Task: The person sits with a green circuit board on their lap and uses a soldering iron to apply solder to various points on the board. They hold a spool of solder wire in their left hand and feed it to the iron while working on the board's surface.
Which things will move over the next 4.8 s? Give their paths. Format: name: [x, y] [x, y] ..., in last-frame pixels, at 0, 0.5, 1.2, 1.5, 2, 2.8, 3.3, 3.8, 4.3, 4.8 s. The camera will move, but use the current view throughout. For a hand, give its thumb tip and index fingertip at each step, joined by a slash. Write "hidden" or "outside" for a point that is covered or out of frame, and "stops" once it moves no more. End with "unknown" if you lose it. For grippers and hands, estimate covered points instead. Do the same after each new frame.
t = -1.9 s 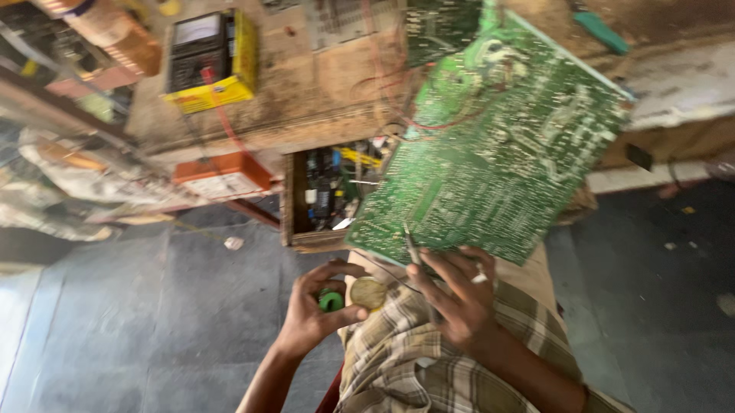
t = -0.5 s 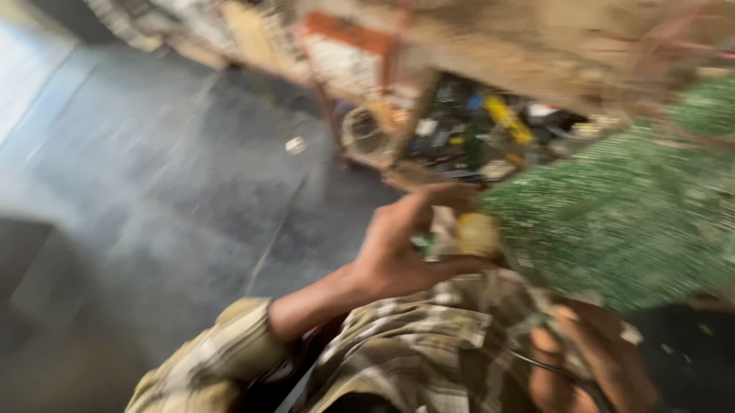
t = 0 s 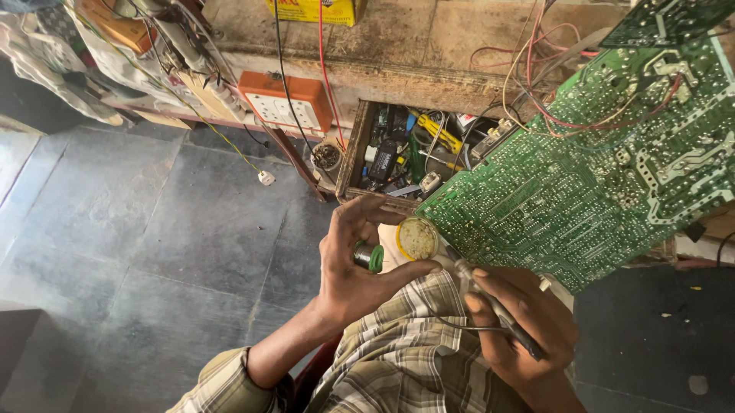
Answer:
soldering iron: [491, 303] [479, 282] [491, 270] [492, 271] [504, 289] [473, 277] [490, 275] [471, 264] [443, 254] [435, 230]
round yellow flux tin: [417, 239] [413, 246] [418, 255] [411, 254] [393, 235] [400, 248] [391, 240] [387, 232] [381, 224] [374, 213]
green solder wire spool: [369, 258] [362, 258] [368, 259] [366, 257] [350, 253] [350, 255] [350, 256] [351, 246] [345, 237] [341, 222]
left hand: [431, 266]/[377, 197] [423, 273]/[370, 195] [414, 279]/[384, 202] [405, 276]/[386, 208] [404, 265]/[363, 206] [404, 269]/[384, 256] [403, 272]/[355, 224] [398, 259]/[352, 205] [381, 244]/[357, 205] [355, 220]/[365, 198]
right hand: [470, 289]/[481, 270] [459, 281]/[467, 258] [470, 270]/[474, 250] [475, 270]/[476, 250] [488, 286]/[489, 270] [453, 278]/[458, 260] [471, 270]/[471, 254] [451, 266]/[456, 245] [421, 252]/[428, 230] [415, 229]/[419, 207]

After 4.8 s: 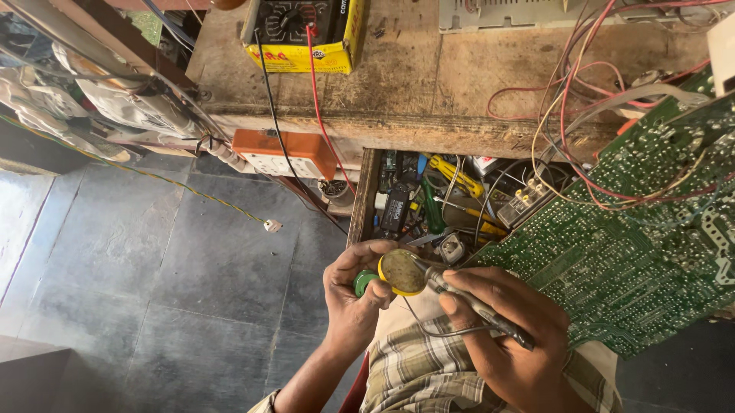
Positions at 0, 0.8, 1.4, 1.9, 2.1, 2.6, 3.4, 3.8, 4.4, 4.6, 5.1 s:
soldering iron: [473, 303] [471, 286] [524, 306] [627, 344] [619, 337] [627, 323] hidden hidden [640, 336] [640, 341] [648, 334]
round yellow flux tin: [402, 272] [397, 267] [393, 271] [398, 281] [386, 281] [390, 296] [413, 286] [446, 295] [465, 346] [473, 353] [477, 352]
green solder wire spool: [366, 283] [376, 287] [374, 294] [384, 310] [375, 314] [377, 327] [397, 316] [427, 322] [436, 369] [444, 375] [449, 373]
left hand: [383, 288]/[389, 249] [366, 264]/[402, 243] [357, 267]/[398, 245] [372, 275]/[399, 255] [358, 274]/[390, 256] [362, 286]/[395, 275] [382, 283]/[409, 272] [416, 290]/[435, 265] [443, 333]/[467, 302] [453, 341]/[476, 305] [458, 340]/[479, 308]
right hand: [450, 300]/[454, 275] [452, 287]/[455, 257] [512, 315]/[515, 286] [618, 349]/[636, 334] [609, 338]/[628, 325] [610, 323]/[632, 309] [472, 276]/[478, 261] [530, 303]/[541, 287] [630, 336]/[650, 327] [624, 339]/[643, 328] [632, 331]/[651, 322]

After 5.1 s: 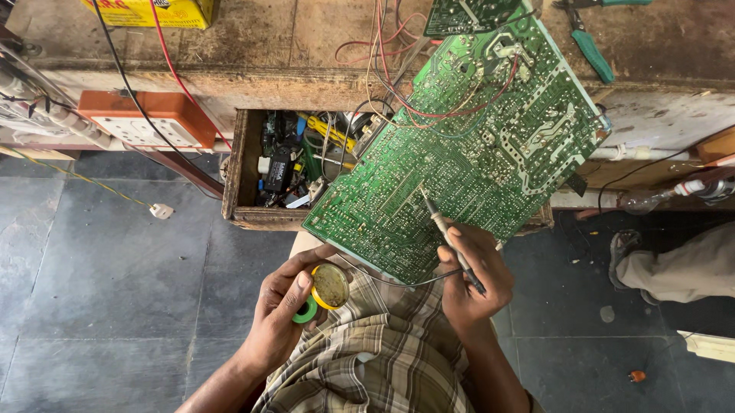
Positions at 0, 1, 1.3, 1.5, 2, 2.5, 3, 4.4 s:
right hand: [444, 243]/[450, 230] [438, 246]/[448, 232] [442, 241]/[451, 228] [440, 242]/[449, 228] [443, 241]/[452, 228] [433, 253]/[441, 237] [444, 242]/[449, 228] [431, 257]/[437, 241]

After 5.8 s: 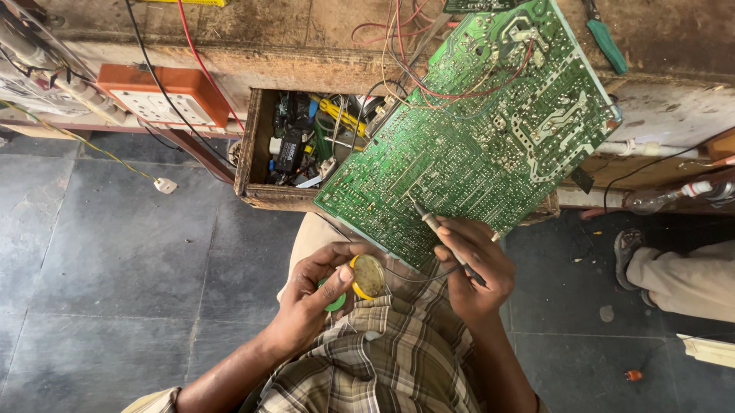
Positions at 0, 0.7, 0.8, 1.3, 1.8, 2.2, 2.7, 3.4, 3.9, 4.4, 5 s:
soldering iron: [447, 239] [448, 243] [447, 236] [426, 236] [428, 230] [430, 231] [428, 232] [429, 230] [447, 221] [436, 217] [437, 208]
left hand: [349, 270]/[370, 253] [346, 267]/[365, 248] [346, 268]/[365, 247] [347, 265]/[363, 242] [346, 264]/[363, 242] [347, 264]/[363, 241] stops
right hand: [435, 244]/[442, 229] [437, 249]/[443, 234] [437, 245]/[444, 232] [424, 242]/[413, 233] [421, 236]/[424, 224] [421, 238]/[430, 221] [420, 240]/[427, 224] [422, 239]/[427, 224] [437, 228]/[446, 213] [433, 223]/[435, 213] [437, 217]/[431, 206]

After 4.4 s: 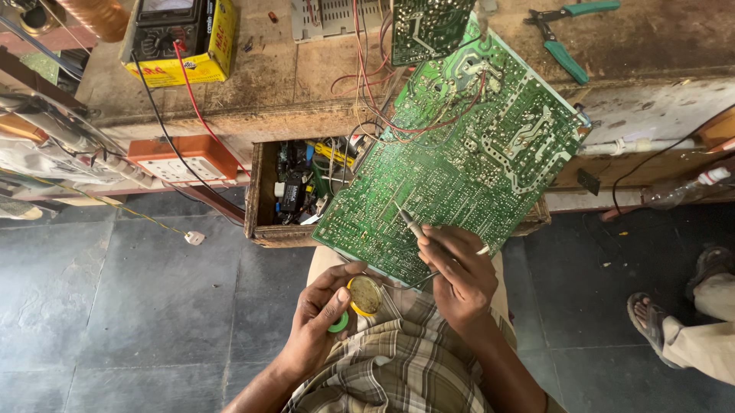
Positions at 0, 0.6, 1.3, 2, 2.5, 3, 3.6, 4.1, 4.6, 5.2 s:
soldering iron: [424, 240] [423, 231] [425, 227] [426, 228] [423, 226] [428, 233] [440, 232] [431, 231] [423, 244] [428, 245]
right hand: [424, 246]/[420, 236] [426, 239]/[415, 230] [420, 238]/[412, 227] [426, 237]/[416, 227] [428, 239]/[411, 224] [423, 244]/[420, 233] [437, 238]/[435, 226] [428, 240]/[418, 231] [432, 254]/[412, 243] [432, 256]/[420, 245]

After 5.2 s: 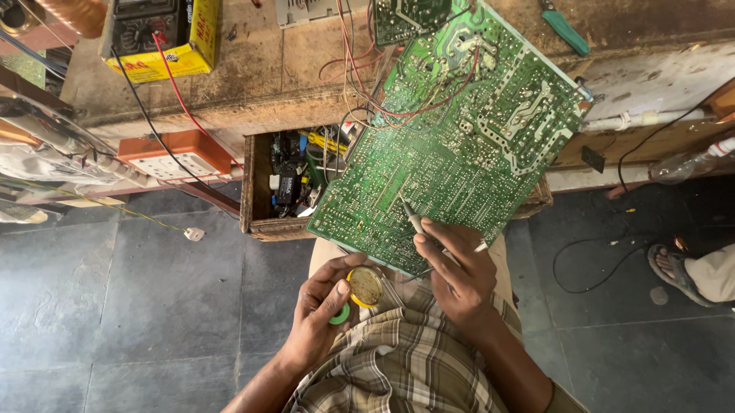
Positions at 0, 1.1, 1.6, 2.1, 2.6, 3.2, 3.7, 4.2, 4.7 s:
soldering iron: [427, 236] [416, 252] [420, 249] [439, 243] [435, 244] [431, 247] stops
right hand: [432, 246]/[418, 236] [414, 262]/[415, 251] [416, 259]/[418, 243] [433, 252]/[437, 237] [428, 251]/[432, 237] [424, 252]/[430, 239] [432, 256]/[425, 247] [425, 254]/[422, 241] [425, 258]/[424, 245]

